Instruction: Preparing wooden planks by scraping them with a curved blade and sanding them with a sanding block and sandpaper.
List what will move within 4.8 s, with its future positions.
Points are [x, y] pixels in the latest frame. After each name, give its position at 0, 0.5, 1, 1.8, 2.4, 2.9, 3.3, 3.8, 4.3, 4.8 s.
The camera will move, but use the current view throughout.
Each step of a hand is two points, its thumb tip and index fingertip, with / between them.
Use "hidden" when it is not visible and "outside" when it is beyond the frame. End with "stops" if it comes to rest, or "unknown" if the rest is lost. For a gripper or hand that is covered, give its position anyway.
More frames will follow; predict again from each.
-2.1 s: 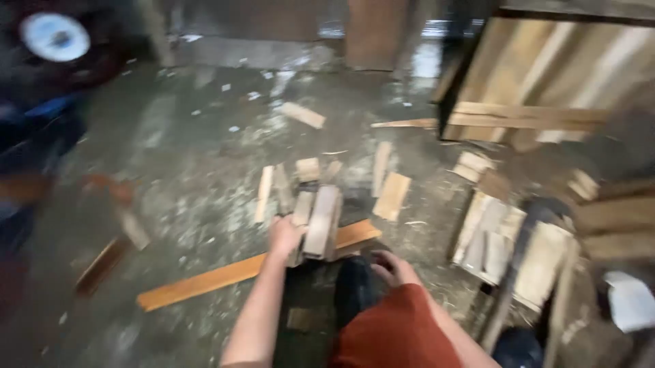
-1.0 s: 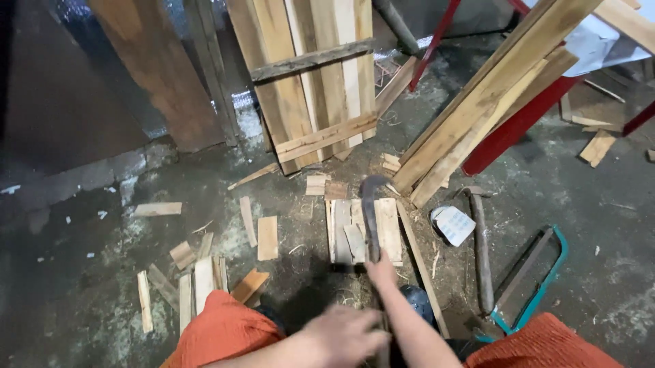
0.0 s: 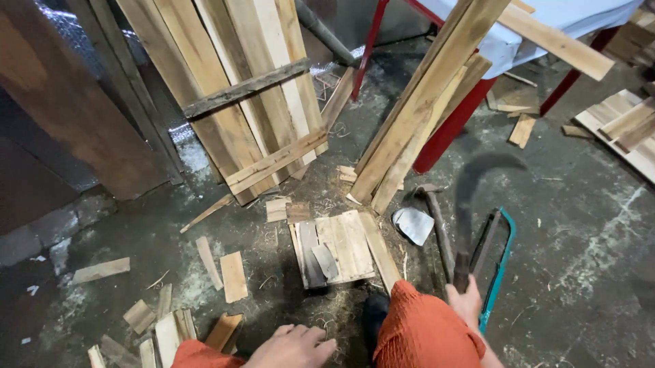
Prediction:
long-handled curved blade: [463, 250] [476, 276] [486, 268] stops
short brown wooden plank: [382, 256] [382, 256] [381, 248] [313, 234] [300, 234] [298, 235] [301, 234] [324, 253] [301, 246] [302, 243]
white-backed sandpaper piece: [413, 225] [413, 225] [413, 225] [413, 225] [413, 225] [416, 215] [389, 189] [251, 203] [324, 237] [333, 240]
left hand: outside/[331, 353] [308, 367]/[314, 346] [304, 364]/[308, 342] [277, 246]/[266, 211] [254, 235]/[259, 242] [271, 250]/[256, 220] [270, 222]/[269, 218] [246, 207]/[263, 214] [244, 206]/[265, 215] [250, 201]/[264, 210]
right hand: [450, 285]/[461, 275] [465, 290]/[477, 301] [387, 289]/[396, 272] [357, 253]/[347, 252] [387, 245]/[384, 234] [420, 242]/[415, 232] [393, 200]/[401, 177] [256, 230]/[247, 210] [312, 260]/[307, 241] [329, 250]/[324, 235]

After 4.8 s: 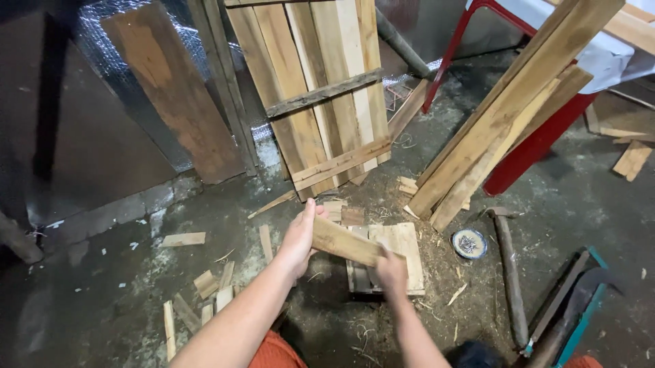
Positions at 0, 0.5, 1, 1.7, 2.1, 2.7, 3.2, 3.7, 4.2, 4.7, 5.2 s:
short brown wooden plank: [353, 246] [359, 247] [358, 236] [399, 222] [433, 220] [439, 214] [434, 215] [464, 216] [469, 220] [467, 217] [460, 220]
white-backed sandpaper piece: [384, 250] [401, 264] [396, 255] [419, 227] hidden hidden hidden hidden hidden hidden hidden
panel of nailed wooden planks: [323, 94] [323, 94] [323, 94] [323, 94] [321, 93] [316, 102] [332, 101] [391, 87] [404, 88] [406, 104] [366, 88]
left hand: [310, 198]/[322, 209] [320, 196]/[331, 205] [348, 219]/[345, 197] [366, 186]/[381, 161] [276, 102]/[243, 88] [262, 99]/[242, 75] [305, 75]/[279, 75] [390, 56]/[368, 38] [354, 12]/outside [385, 19]/[388, 19] unknown
right hand: [378, 260]/[375, 244] [392, 265]/[391, 256] [382, 259]/[385, 247] [401, 230]/[396, 219] [436, 223]/[434, 215] [441, 222]/[443, 221] [438, 221]/[437, 217] [468, 216]/[472, 215] [473, 219]/[477, 225] [474, 213]/[473, 215] [470, 220]/[468, 219]

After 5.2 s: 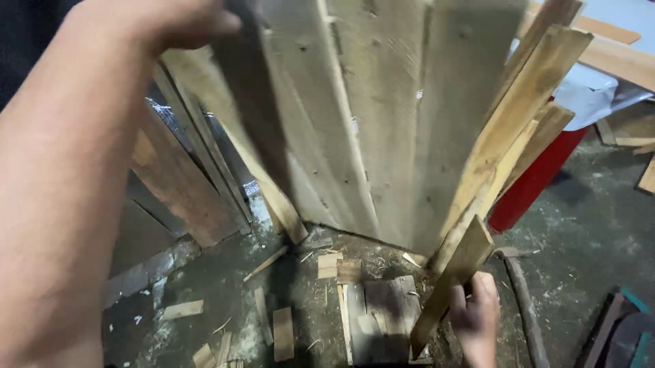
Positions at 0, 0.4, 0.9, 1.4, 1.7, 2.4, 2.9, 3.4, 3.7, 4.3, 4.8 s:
short brown wooden plank: [450, 286] [452, 284] [445, 270] [439, 264] [439, 267] [374, 286] [315, 326] [315, 334] [333, 345] stops
white-backed sandpaper piece: hidden hidden hidden hidden hidden hidden [332, 308] [376, 322] [303, 315] [311, 313] [304, 312]
panel of nailed wooden planks: [322, 158] [286, 152] [271, 158] [268, 150] [269, 154] [258, 176] stops
right hand: [460, 286]/[459, 284] [458, 283]/[463, 288] [448, 273]/[455, 288] [440, 270]/[446, 279] [441, 271]/[447, 281] [378, 303]/[377, 286] [334, 334]/[330, 303] [367, 324]/[363, 308] [294, 350]/[288, 318] [310, 342]/[301, 315] [296, 346]/[293, 314]

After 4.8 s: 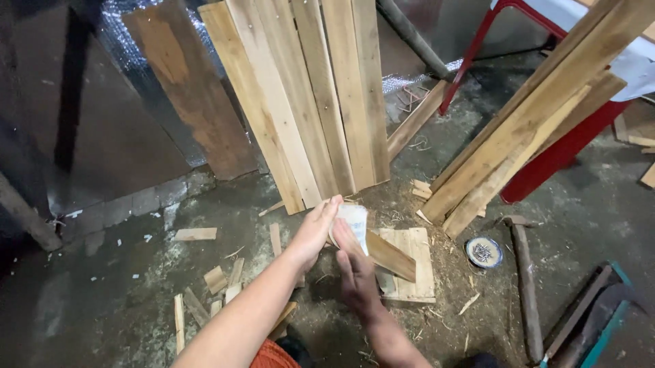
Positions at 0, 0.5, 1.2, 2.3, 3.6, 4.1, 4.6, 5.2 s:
short brown wooden plank: [381, 252] [382, 252] [380, 236] [372, 251] [372, 255] [364, 257] [367, 259] [367, 266]
white-backed sandpaper piece: [352, 225] [360, 224] [406, 247] [342, 235] [383, 225] [383, 238] hidden hidden
left hand: [339, 197]/[343, 197] [357, 208]/[357, 210] [357, 234]/[368, 237] [327, 197]/[331, 189] [374, 218]/[372, 202] [363, 207]/[366, 209] [361, 201]/[365, 207] [364, 211]/[358, 200]
right hand: [344, 251]/[339, 228] [352, 252]/[347, 226] [409, 249]/[399, 241] [337, 257]/[329, 236] [383, 251]/[378, 233] [389, 249]/[383, 233] [402, 253]/[400, 250] [402, 242]/[398, 240]

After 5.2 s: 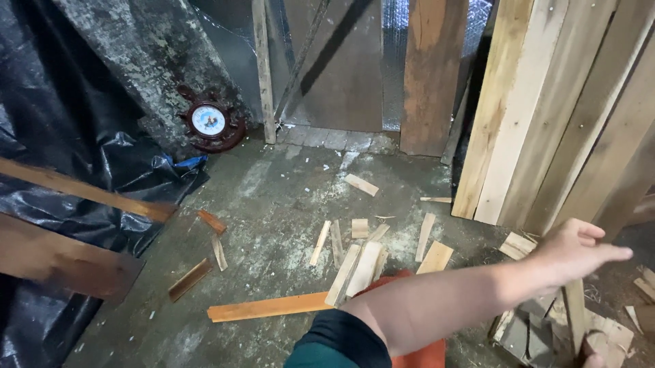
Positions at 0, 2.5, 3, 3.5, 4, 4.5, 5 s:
short brown wooden plank: [575, 309] hidden [594, 327] [609, 311] [572, 286] [593, 296] [612, 298]
white-backed sandpaper piece: hidden hidden hidden [641, 316] [590, 328] [603, 298] [576, 267]

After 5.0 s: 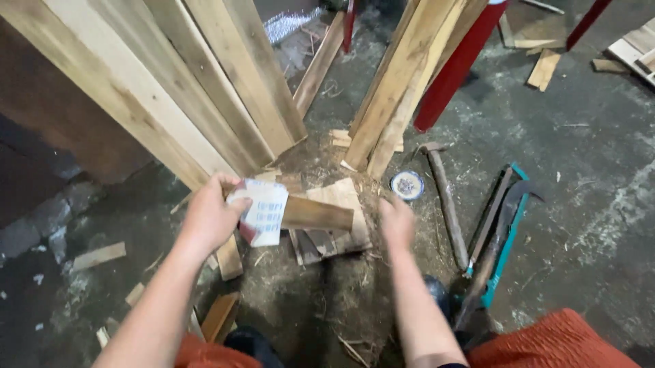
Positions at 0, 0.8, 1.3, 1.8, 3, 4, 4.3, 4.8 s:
short brown wooden plank: [295, 212] [301, 212] [300, 218] [302, 213] [280, 218] [268, 223] [293, 226] [292, 236]
white-backed sandpaper piece: [261, 212] [271, 212] [271, 220] [277, 214] [313, 198] [302, 201] [361, 198] [330, 185]
left hand: [251, 208]/[240, 190] [263, 210]/[255, 195] [262, 217]/[253, 201] [266, 214]/[259, 197] [257, 173]/[254, 192] [267, 173]/[251, 215] [270, 203]/[276, 182] [280, 218]/[291, 168]
right hand: [379, 212]/[387, 210] [391, 237]/[386, 221] [409, 253]/[406, 253] [392, 246]/[392, 253] [314, 221]/[313, 212] [297, 213]/[292, 200] [356, 212]/[360, 208] [329, 199]/[332, 195]

